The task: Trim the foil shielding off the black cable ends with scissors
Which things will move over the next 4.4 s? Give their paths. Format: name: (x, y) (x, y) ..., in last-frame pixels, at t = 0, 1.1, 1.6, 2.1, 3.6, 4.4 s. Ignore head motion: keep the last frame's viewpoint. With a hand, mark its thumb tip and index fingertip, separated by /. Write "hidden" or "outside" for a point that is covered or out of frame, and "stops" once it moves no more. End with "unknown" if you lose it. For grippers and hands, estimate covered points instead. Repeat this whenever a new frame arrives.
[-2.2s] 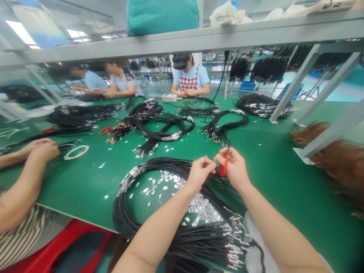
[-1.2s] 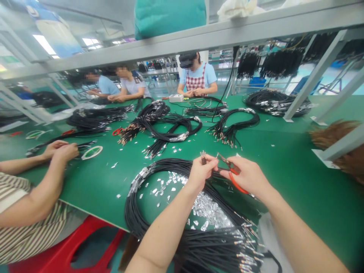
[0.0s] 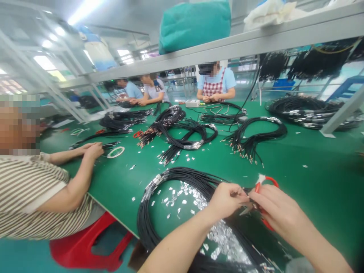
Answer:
red-handled scissors: (257, 200) (250, 226) (259, 223) (258, 209) (239, 210) (255, 211)
bunch of black cable ends: (239, 196) (235, 215) (234, 213) (236, 208) (222, 194) (215, 188)
left hand: (253, 201)/(245, 204) (241, 230)/(237, 225) (247, 229)/(243, 226) (237, 201)/(241, 203) (228, 188)/(225, 185) (225, 185)/(222, 188)
right hand: (263, 203)/(248, 201) (259, 226)/(249, 234) (252, 223)/(254, 225) (244, 205)/(248, 199) (224, 199)/(232, 195) (235, 204)/(235, 202)

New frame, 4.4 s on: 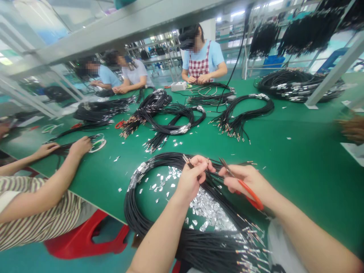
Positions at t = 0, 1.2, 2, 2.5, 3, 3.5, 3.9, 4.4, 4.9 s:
red-handled scissors: (239, 184) (240, 169) (238, 167) (237, 175) (231, 175) (232, 180) (233, 180) (242, 173) (263, 157)
bunch of black cable ends: (199, 167) (219, 173) (217, 174) (209, 170) stops
left hand: (209, 162)/(207, 166) (225, 175)/(225, 175) (224, 174)/(223, 176) (218, 167)/(215, 171) (216, 168)/(214, 171) (216, 169)/(215, 172) (216, 169)/(216, 172) (218, 168)/(218, 169) (220, 170)/(217, 164)
right hand: (220, 179)/(220, 178) (228, 165)/(231, 162) (226, 166)/(231, 159) (225, 172)/(229, 168) (225, 172)/(231, 170) (228, 173)/(233, 175) (233, 173)/(236, 177) (227, 167)/(228, 164) (246, 153)/(251, 149)

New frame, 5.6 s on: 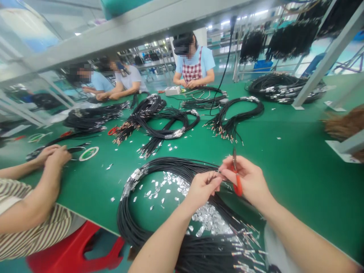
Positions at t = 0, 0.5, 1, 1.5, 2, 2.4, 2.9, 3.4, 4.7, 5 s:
red-handled scissors: (236, 174) (234, 170) (233, 170) (234, 174) (233, 173) (232, 171) (231, 180) (226, 184) (229, 196) (233, 186)
bunch of black cable ends: (215, 177) (213, 177) (214, 176) (213, 176) (214, 176) (210, 174) (200, 172) (203, 173) (211, 188) (216, 196)
left hand: (223, 177)/(221, 187) (217, 174)/(218, 178) (218, 175)/(216, 179) (220, 173)/(217, 180) (219, 177)/(218, 180) (219, 172)/(216, 178) (209, 168)/(206, 170) (211, 171)/(207, 173) (218, 192)/(217, 195) (222, 193)/(223, 196)
right hand: (220, 171)/(223, 165) (220, 168)/(225, 164) (220, 167)/(226, 164) (222, 169)/(224, 168) (220, 169)/(224, 167) (221, 168)/(226, 165) (216, 179)/(222, 175) (216, 179)/(221, 176) (229, 191)/(229, 198) (223, 194)/(226, 183)

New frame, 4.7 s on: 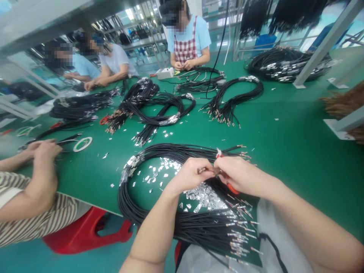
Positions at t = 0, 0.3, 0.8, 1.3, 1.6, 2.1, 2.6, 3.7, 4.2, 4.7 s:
red-handled scissors: (224, 176) (229, 167) (230, 158) (230, 156) (218, 169) (219, 166) (219, 166) (221, 174) (240, 147) (228, 159)
bunch of black cable ends: (207, 170) (212, 177) (204, 160) (211, 172) (201, 154) (200, 158) (200, 158) (194, 158) (201, 158) (211, 157)
left hand: (214, 174)/(213, 176) (217, 174)/(219, 176) (208, 158)/(207, 163) (217, 171)/(217, 175) (204, 154)/(205, 158) (208, 155)/(207, 153) (208, 157)/(205, 162) (201, 153)/(200, 160) (212, 157)/(207, 162) (220, 163)/(216, 157)
right hand: (225, 172)/(224, 178) (218, 174)/(222, 164) (222, 159)/(230, 162) (218, 155)/(229, 149) (203, 164)/(214, 159) (203, 164)/(215, 163) (207, 161)/(216, 161) (206, 165)/(214, 176) (236, 145)/(234, 143) (218, 155)/(219, 153)

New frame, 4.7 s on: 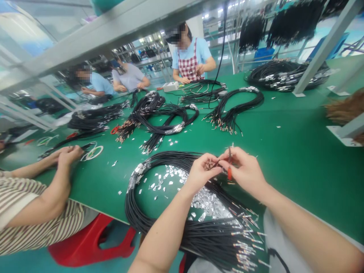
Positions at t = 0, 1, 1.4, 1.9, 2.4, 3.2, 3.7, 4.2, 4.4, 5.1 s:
red-handled scissors: (230, 165) (230, 160) (229, 163) (228, 164) (226, 174) (222, 171) (224, 180) (233, 169) (230, 167) (228, 173)
bunch of black cable ends: (213, 164) (212, 166) (209, 165) (207, 165) (203, 164) (210, 170) (211, 177) (217, 181) (211, 173) (201, 165)
left hand: (223, 170)/(218, 164) (216, 167)/(216, 171) (217, 165)/(213, 169) (214, 162)/(214, 166) (210, 161)/(207, 164) (217, 169)/(215, 172) (215, 178)/(213, 182) (222, 179)/(222, 182) (215, 169)/(215, 174) (206, 161)/(207, 164)
right hand: (220, 162)/(221, 160) (218, 159)/(225, 156) (218, 161)/(223, 160) (219, 160)/(221, 159) (213, 174)/(220, 169) (222, 169)/(217, 174) (225, 175)/(220, 181) (221, 179)/(225, 169) (217, 169)/(223, 163) (212, 169)/(221, 165)

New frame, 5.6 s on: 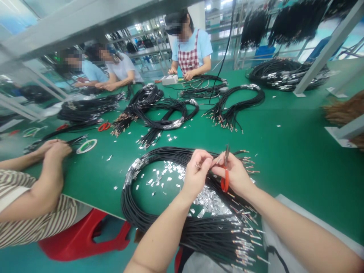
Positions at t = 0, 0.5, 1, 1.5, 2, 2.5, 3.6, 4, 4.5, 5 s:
red-handled scissors: (225, 171) (223, 172) (232, 177) (229, 177) (226, 188) (221, 185) (238, 165) (234, 165) (230, 174) (242, 164)
bunch of black cable ends: (207, 162) (208, 165) (194, 159) (197, 162) (211, 170) (213, 178) (216, 167) (212, 163) (207, 162) (205, 162)
left hand: (211, 158)/(213, 161) (214, 162)/(214, 166) (204, 152)/(201, 157) (207, 155)/(207, 158) (220, 170)/(218, 171) (225, 175)/(226, 175) (222, 166)/(220, 173) (218, 163)/(214, 167) (215, 161)/(210, 165) (212, 158)/(208, 163)
right hand: (210, 168)/(221, 165) (208, 171)/(218, 166) (216, 174)/(228, 183) (211, 174)/(224, 185) (215, 177)/(216, 182) (227, 179)/(216, 184) (223, 163)/(229, 162) (220, 161)/(225, 158) (218, 172)/(223, 166) (229, 157)/(229, 154)

